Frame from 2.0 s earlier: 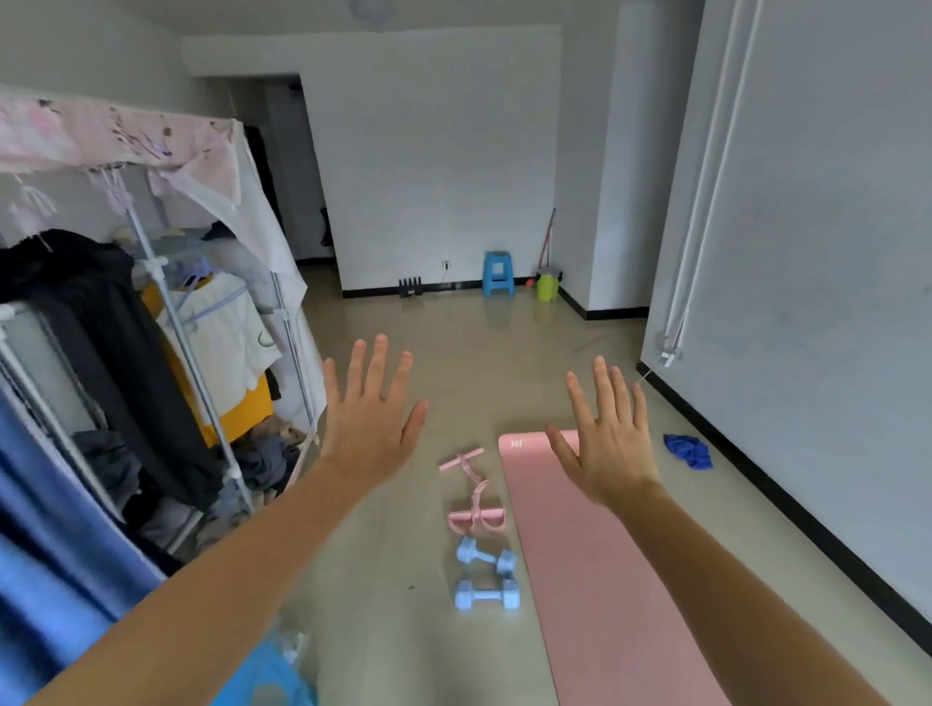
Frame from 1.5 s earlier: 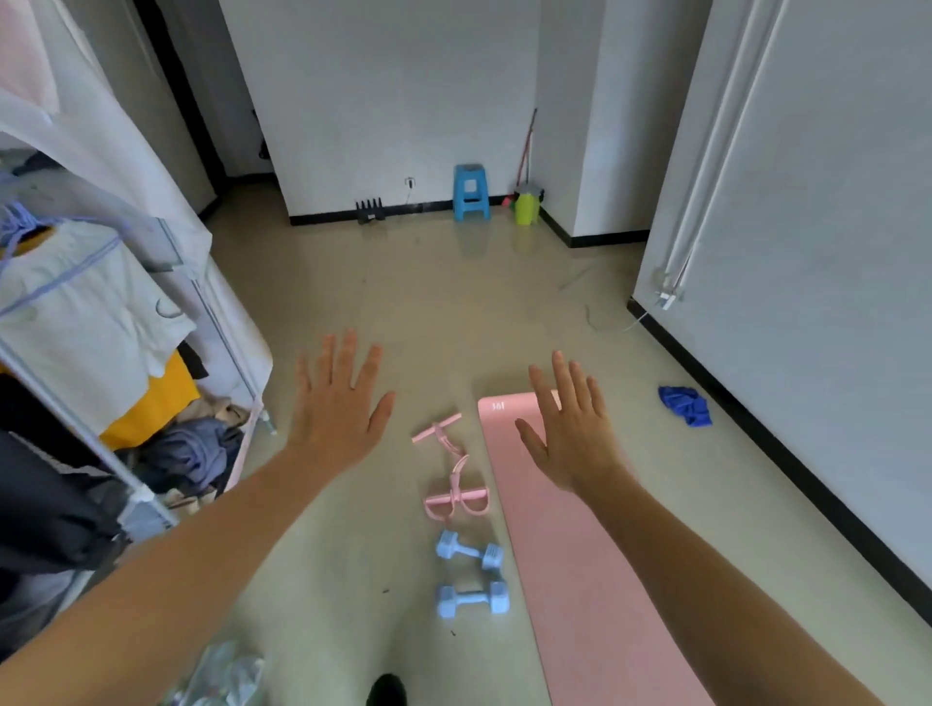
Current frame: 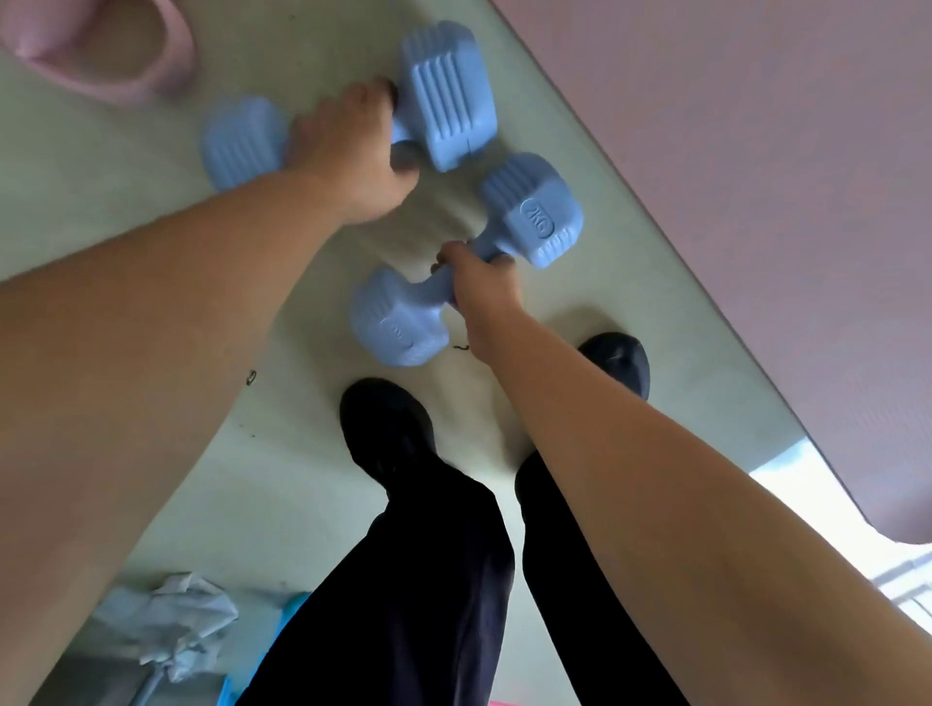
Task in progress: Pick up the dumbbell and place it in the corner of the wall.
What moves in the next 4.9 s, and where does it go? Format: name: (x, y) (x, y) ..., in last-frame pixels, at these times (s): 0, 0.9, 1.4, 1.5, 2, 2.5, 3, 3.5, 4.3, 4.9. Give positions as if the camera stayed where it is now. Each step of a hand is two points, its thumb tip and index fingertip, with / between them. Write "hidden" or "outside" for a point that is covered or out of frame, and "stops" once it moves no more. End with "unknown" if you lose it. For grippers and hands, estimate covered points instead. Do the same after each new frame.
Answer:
light blue dumbbell: (349, 124) hidden hidden hidden hidden hidden hidden hidden hidden outside
light blue dumbbell: (466, 262) hidden hidden hidden hidden hidden hidden hidden hidden outside

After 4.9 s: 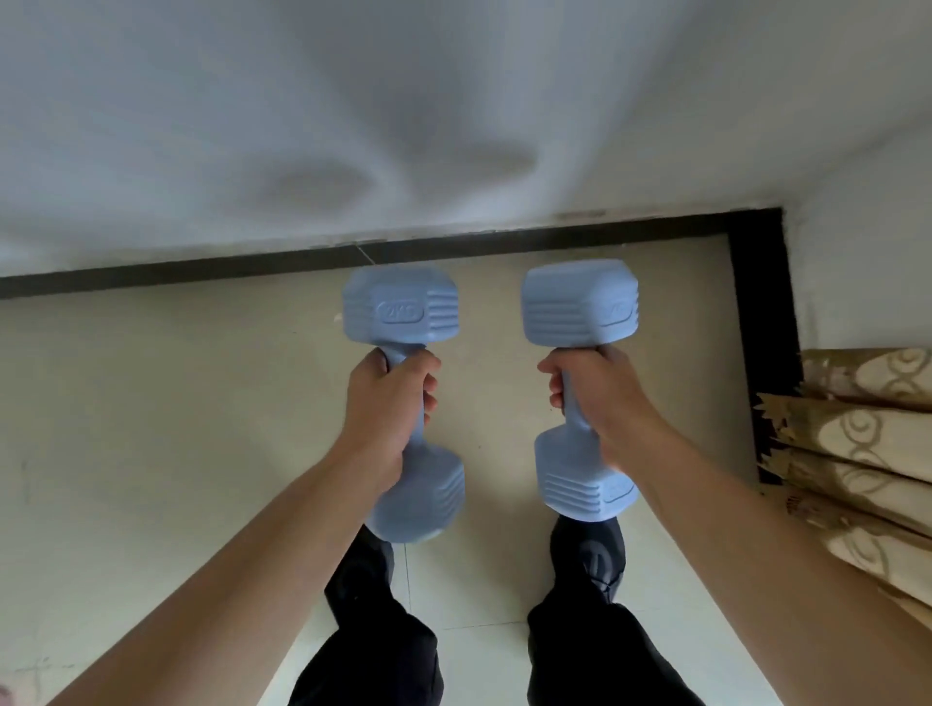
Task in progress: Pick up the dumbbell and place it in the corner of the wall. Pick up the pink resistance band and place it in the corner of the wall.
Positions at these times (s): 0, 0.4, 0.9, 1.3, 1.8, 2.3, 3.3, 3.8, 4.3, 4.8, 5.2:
light blue dumbbell: (408, 403) (436, 358) (461, 324) stops
light blue dumbbell: (582, 390) (539, 348) (531, 318) (538, 321) stops
left hand: (435, 366)/(429, 369) (452, 356)/(446, 347) (476, 319)/(464, 312) (438, 275)/(413, 244) unknown
right hand: (548, 369)/(545, 369) (518, 328)/(516, 328) (514, 310)/(511, 305) (576, 239)/(610, 181) unknown

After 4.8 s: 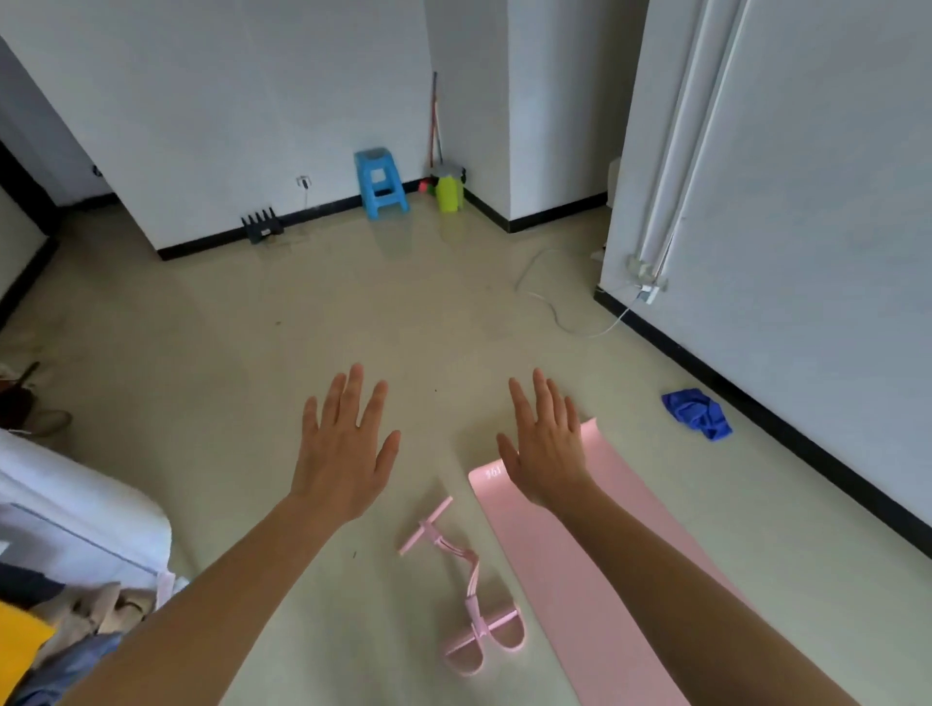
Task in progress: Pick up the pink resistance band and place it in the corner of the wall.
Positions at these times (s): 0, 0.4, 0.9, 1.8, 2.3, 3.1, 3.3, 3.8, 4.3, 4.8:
pink resistance band: (469, 579) (469, 579) (469, 579) (465, 567) (459, 490) (516, 583) outside hidden hidden hidden
left hand: (391, 433)/(373, 390) (424, 371)/(428, 351) (415, 467)/(427, 454) (427, 549)/(434, 548) (432, 461)/(427, 461) (474, 475)/(466, 474) (550, 645)/(557, 646) outside unknown
right hand: (502, 437)/(518, 385) (500, 403)/(531, 373) (454, 514)/(484, 500) (463, 609)/(473, 595) (468, 540)/(486, 510) outside outside unknown

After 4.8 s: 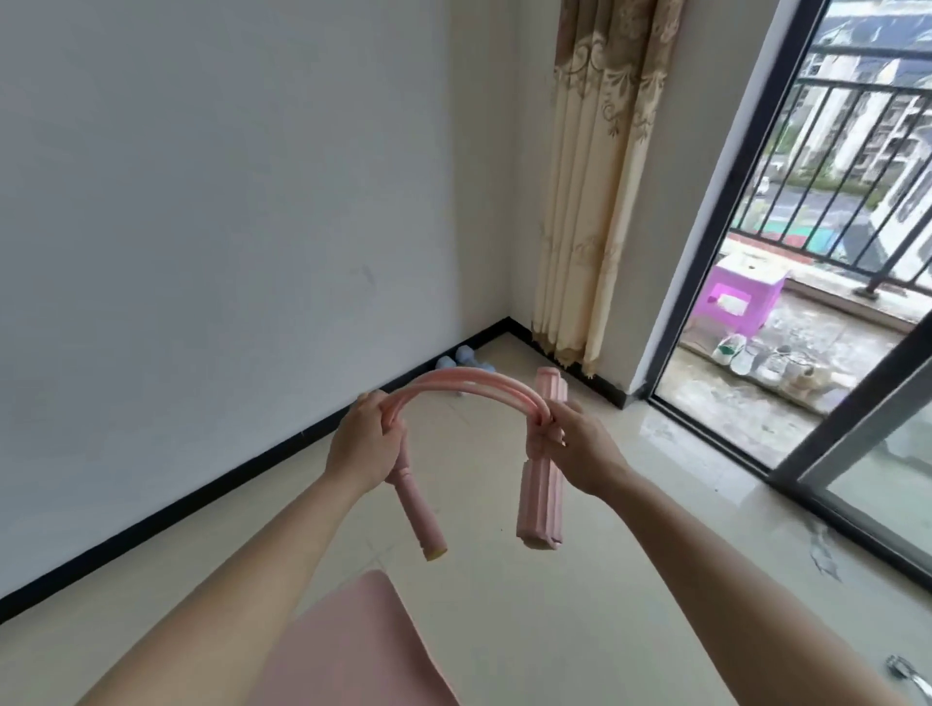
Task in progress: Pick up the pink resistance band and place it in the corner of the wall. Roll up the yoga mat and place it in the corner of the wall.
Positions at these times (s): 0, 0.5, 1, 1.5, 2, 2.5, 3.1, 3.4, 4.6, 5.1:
pink resistance band: (469, 386) (433, 286) (423, 267) (427, 311) (430, 384) (424, 403) (428, 408) (426, 400) stops
left hand: (397, 414)/(396, 414) (396, 309)/(400, 306) (394, 276)/(396, 277) (410, 310)/(414, 310) (421, 382)/(422, 380) (395, 400)/(398, 404) (410, 412)/(409, 409) (410, 403)/(409, 403) (300, 176)/(269, 160) (309, 225)/(239, 201)
right hand: (539, 441)/(533, 434) (482, 306)/(474, 296) (457, 269)/(457, 264) (447, 307)/(442, 305) (449, 381)/(443, 380) (442, 408)/(447, 395) (440, 406)/(449, 404) (435, 396)/(442, 391) (327, 169)/(319, 144) (272, 198)/(233, 147)

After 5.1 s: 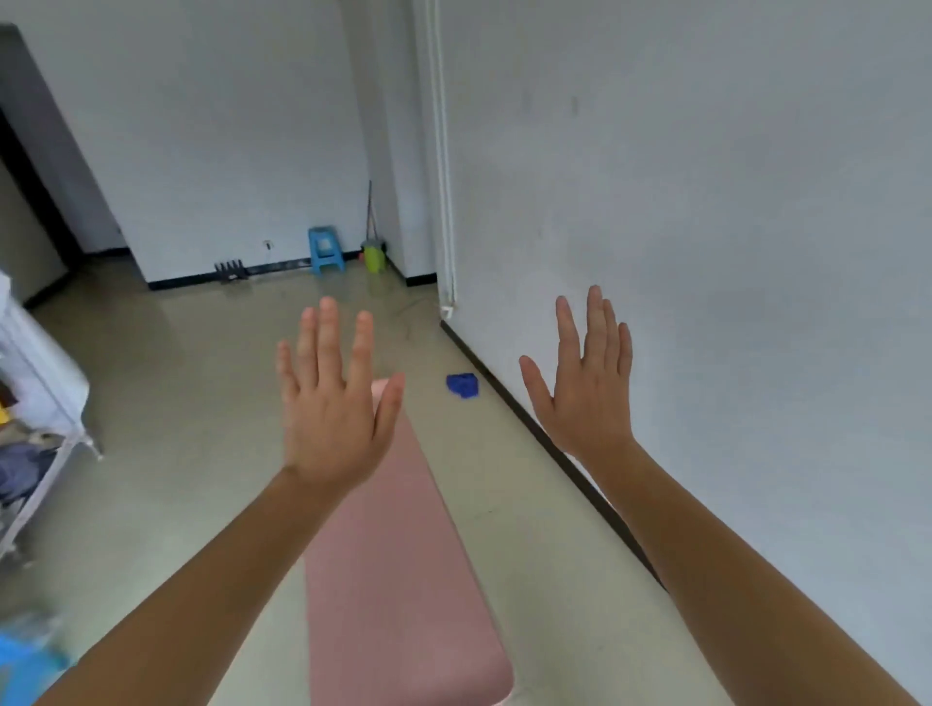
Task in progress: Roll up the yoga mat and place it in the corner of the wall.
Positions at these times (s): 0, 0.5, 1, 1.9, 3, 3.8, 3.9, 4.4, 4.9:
pink yoga mat: (393, 575) (393, 575) (393, 575) (393, 575) (393, 575) (393, 575) (393, 575) (393, 575) (345, 409)
left hand: (392, 374)/(357, 318) outside outside (97, 266)/(95, 254) (259, 220)/(267, 212) (343, 249)/(358, 247) (341, 259)/(354, 259) (335, 338)/(345, 345) (341, 390)/(348, 397)
right hand: (532, 357)/(568, 302) (108, 411)/(133, 358) (65, 322)/(87, 289) (159, 274)/(176, 258) (275, 244)/(288, 236) (320, 266)/(318, 265) (316, 277)/(313, 277) (316, 346)/(313, 353) (329, 393)/(328, 403)

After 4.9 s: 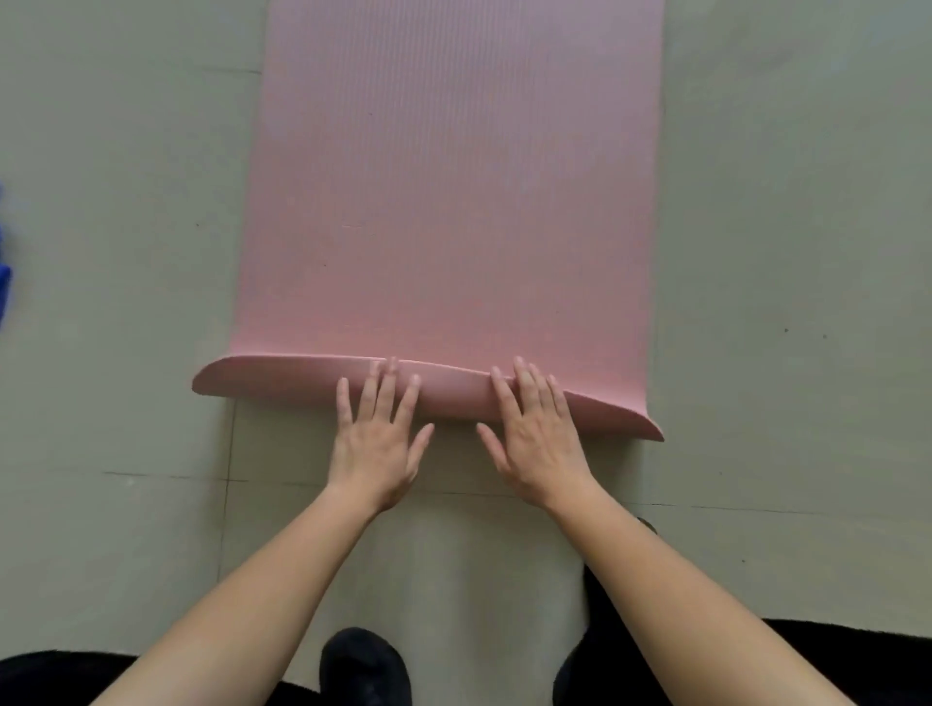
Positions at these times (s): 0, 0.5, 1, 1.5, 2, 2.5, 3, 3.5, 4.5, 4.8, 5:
pink yoga mat: (444, 233) (443, 254) (446, 269) (447, 250) (454, 282) (454, 259) (450, 287) (446, 296) (453, 299) (450, 285) (449, 316)
left hand: (426, 429)/(410, 381) (443, 347)/(412, 348) (445, 341)/(412, 349) (427, 332)/(402, 314) (440, 307)/(417, 322) (457, 283)/(425, 302) (445, 327)/(425, 313) (448, 300)/(417, 308) (445, 343)/(424, 326) (449, 276)/(427, 292) (441, 309)/(423, 328)
right hand: (483, 422)/(500, 374) (479, 415)/(521, 344) (485, 388)/(527, 344) (499, 319)/(504, 295) (494, 344)/(522, 343) (509, 329)/(527, 301) (508, 294)/(520, 308) (510, 321)/(519, 328) (501, 294)/(518, 313) (501, 309)/(512, 304) (503, 323)/(515, 343)

